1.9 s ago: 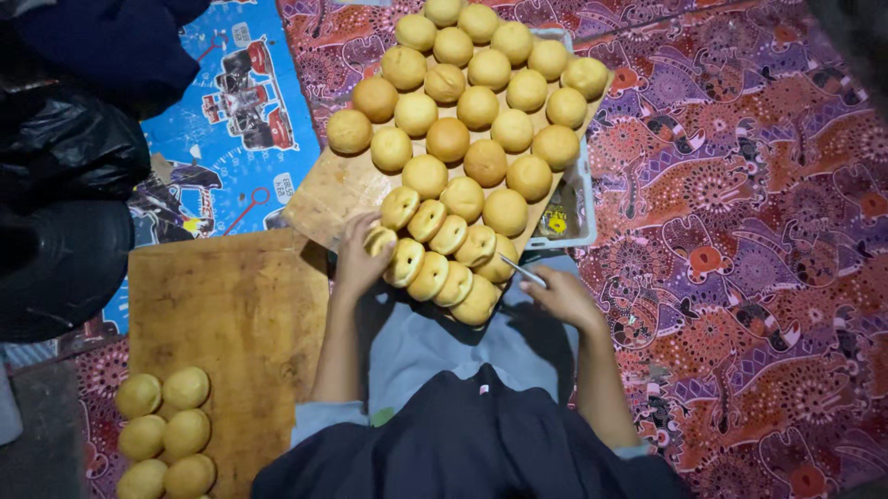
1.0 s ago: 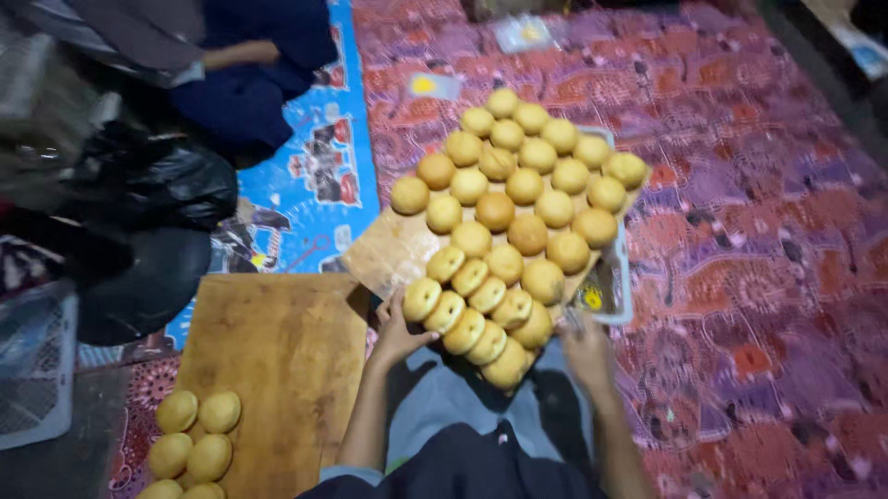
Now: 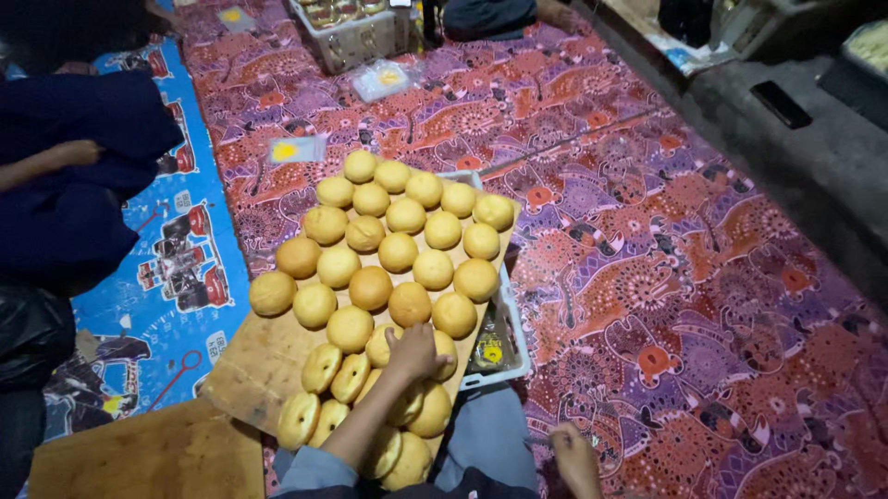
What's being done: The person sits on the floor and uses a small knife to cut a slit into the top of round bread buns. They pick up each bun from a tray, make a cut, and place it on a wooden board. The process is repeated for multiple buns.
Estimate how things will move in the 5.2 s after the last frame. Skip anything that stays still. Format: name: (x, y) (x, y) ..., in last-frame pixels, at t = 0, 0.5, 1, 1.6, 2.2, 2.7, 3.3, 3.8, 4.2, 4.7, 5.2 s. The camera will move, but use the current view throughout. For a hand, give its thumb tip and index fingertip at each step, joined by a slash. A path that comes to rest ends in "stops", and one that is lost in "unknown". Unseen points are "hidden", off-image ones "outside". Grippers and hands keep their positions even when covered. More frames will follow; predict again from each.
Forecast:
small knife: (541, 441) (495, 379) (430, 354) hidden hidden hidden hidden hidden hidden (519, 398) (468, 391)
round bread bun: (438, 355) (425, 345) (348, 370) (346, 393) (378, 388) (430, 396) (436, 418) (412, 402) (404, 409) (429, 392) (439, 373)
left hand: (452, 362)/(429, 330) (436, 335)/(416, 313) (351, 338)/(358, 312) (368, 351)/(370, 327) (394, 343)/(402, 327) (436, 353)/(443, 344) (440, 378)/(445, 367) (414, 361)/(420, 354) (413, 375)/(416, 363) (436, 422)/(442, 359) (432, 413)/(453, 358)
right hand: (552, 425)/(554, 430) (507, 379)/(500, 379) (433, 360)/(432, 353) (393, 350)/(401, 353) (421, 344)/(423, 343) (452, 357)/(457, 367) (457, 382)/(460, 388) (444, 355)/(446, 362) (433, 370)/(433, 374) (539, 376)/(532, 380) (475, 402)/(484, 396)

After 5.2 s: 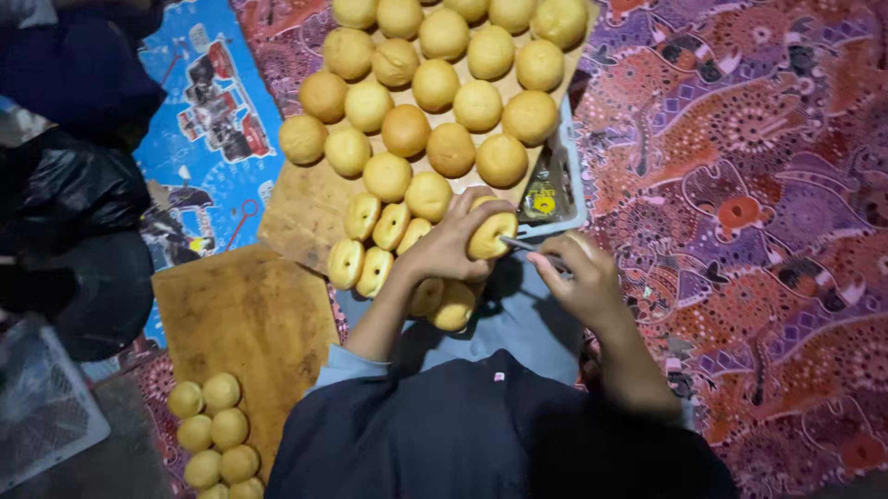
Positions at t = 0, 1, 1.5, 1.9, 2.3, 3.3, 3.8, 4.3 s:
small knife: (527, 247) (594, 264) (617, 285) (598, 282) (603, 284) (526, 253) (502, 283) (490, 302)
round bread bun: (491, 230) (495, 214) (487, 203) stops
round bread bun: (429, 195) (429, 195) (428, 193) (427, 191) (427, 191) (454, 249) (417, 293) (415, 297)
left hand: (488, 265)/(512, 209) (480, 243)/(505, 199) (468, 208)/(464, 177) (480, 228)/(485, 179) (471, 222)/(476, 179) (459, 259)/(433, 208) (415, 290)/(420, 234) (432, 295)/(433, 250)
right hand: (535, 258)/(546, 253) (595, 264)/(606, 262) (607, 277)/(617, 277) (599, 280)/(609, 279) (605, 282)/(615, 283) (538, 259)/(539, 257) (516, 285)/(517, 283) (498, 293)/(504, 297)

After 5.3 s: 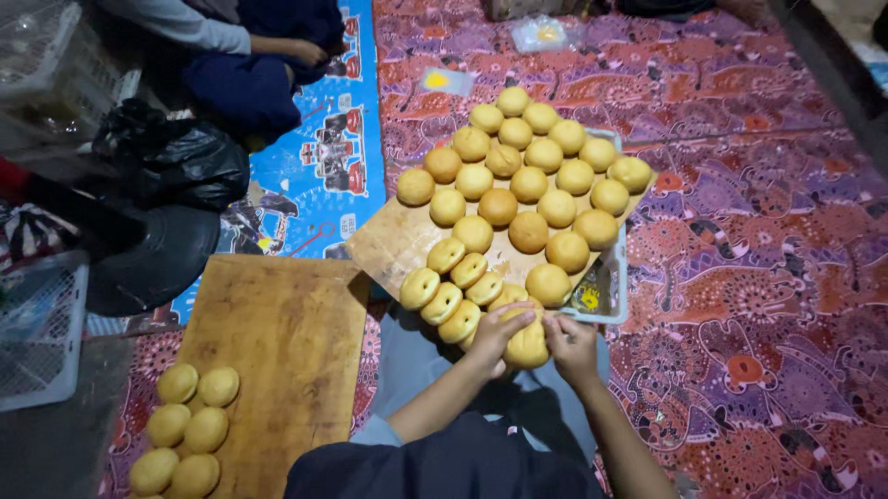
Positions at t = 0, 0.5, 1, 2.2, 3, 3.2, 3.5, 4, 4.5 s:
round bread bun: (523, 337) (515, 335) (529, 327) (521, 321) (509, 318) (510, 316) (513, 316) (520, 309) (516, 329)
left hand: (530, 315)/(532, 305) (521, 306)/(527, 304) (509, 306)/(517, 299) (517, 289)/(530, 287) (507, 287)/(519, 284) (508, 285)/(520, 283) (508, 280)/(520, 280) (509, 279)/(521, 279) (509, 297)/(520, 297)
right hand: (549, 316)/(548, 330) (535, 312)/(536, 325) (538, 306)/(541, 313) (540, 300)/(533, 307) (531, 296)/(528, 294) (534, 294)/(531, 300) (546, 295)/(542, 305) (551, 288)/(549, 302) (542, 305)/(538, 314)

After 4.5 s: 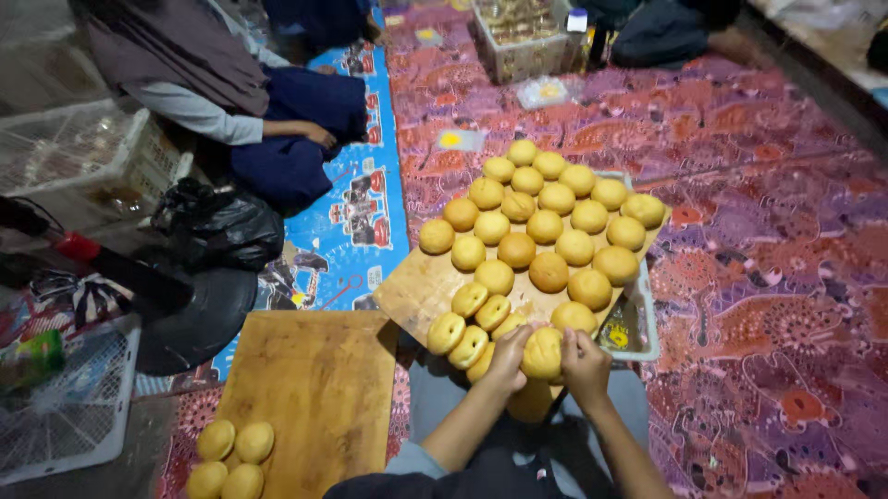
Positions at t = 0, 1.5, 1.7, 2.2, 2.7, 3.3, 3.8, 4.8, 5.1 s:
small knife: hidden (714, 352) (711, 362) (601, 315) hidden hidden (738, 399) (589, 343) (554, 341)
round bread bun: (542, 353) (573, 282) (574, 288) (564, 289) (557, 285) stops
round bread bun: (494, 276) (494, 276) (494, 276) (494, 276) (494, 276) (494, 276) (501, 261) (477, 288) (492, 317)
left hand: (534, 324)/(545, 323) (557, 316)/(570, 277) (557, 307)/(563, 268) (556, 315)/(561, 278) (550, 312)/(554, 270) (282, 438)/(265, 428) (506, 258)/(486, 251) (462, 277)/(461, 264) (474, 304)/(474, 289)
right hand: (567, 329)/(565, 338) (748, 340)/(732, 350) (730, 350)/(721, 356) (593, 320)/(600, 321) (631, 326)/(633, 326) (552, 355)/(560, 343) (725, 417)/(731, 406) (601, 339)/(595, 341) (565, 336)/(565, 342)

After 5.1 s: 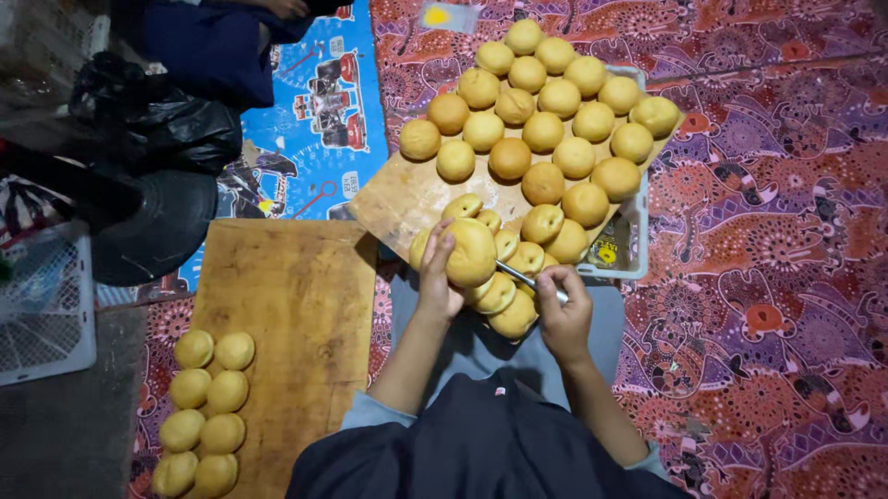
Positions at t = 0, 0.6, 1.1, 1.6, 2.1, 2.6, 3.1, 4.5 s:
small knife: (530, 281) (540, 289) (532, 297) (531, 297) hidden hidden hidden (569, 258)
round bread bun: (468, 252) (481, 263) (486, 267) (506, 282) (530, 276) (525, 282) (519, 285) (543, 255)
left hand: (449, 238)/(450, 220) (457, 249)/(467, 232) (464, 246)/(472, 234) (505, 258)/(508, 244) (521, 255)/(527, 245) (524, 256)/(530, 247) (516, 257)/(524, 249) (543, 283)/(549, 224)
right hand: (542, 277)/(541, 282) (556, 287)/(556, 292) (546, 299)/(551, 303) (547, 272)/(548, 289) (567, 269)/(564, 277) (555, 260)/(554, 275) (538, 264)/(538, 275) (602, 245)/(601, 251)

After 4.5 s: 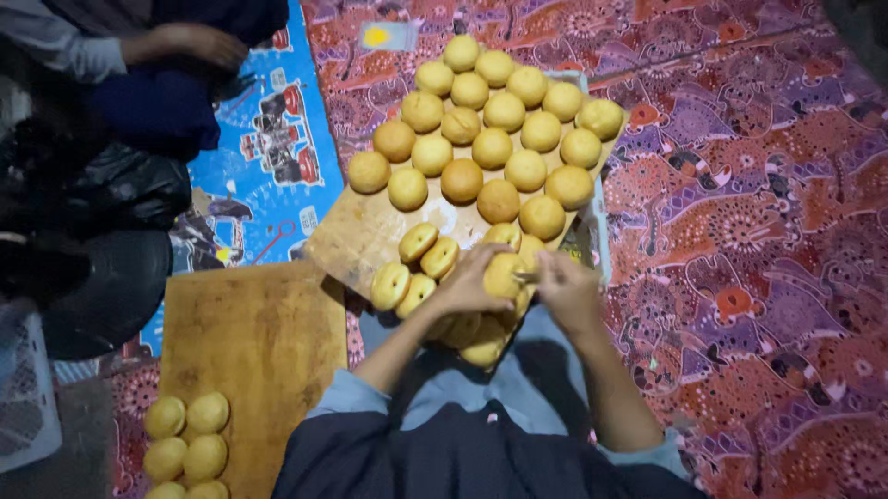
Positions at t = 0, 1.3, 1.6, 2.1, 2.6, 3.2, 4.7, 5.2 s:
small knife: (526, 277) (484, 197) (483, 203) (439, 209) (473, 209) (558, 320) hidden hidden
round bread bun: (504, 276) (471, 237) stops
round bread bun: (407, 189) (407, 189) (407, 189) (407, 189) (407, 189) (412, 197) (465, 340) (479, 337)
left hand: (508, 303)/(504, 245) (420, 278)/(431, 240) (420, 273)/(427, 239) (425, 271)/(431, 233) (426, 275)/(421, 243) (418, 194)/(396, 198) (482, 304)/(491, 291) (488, 299)/(494, 289)
right hand: (554, 261)/(554, 266) (472, 254)/(486, 217) (475, 258)/(482, 217) (441, 272)/(439, 232) (457, 261)/(469, 232) (574, 321)/(573, 320) (506, 318)/(517, 331) (513, 300)/(517, 313)

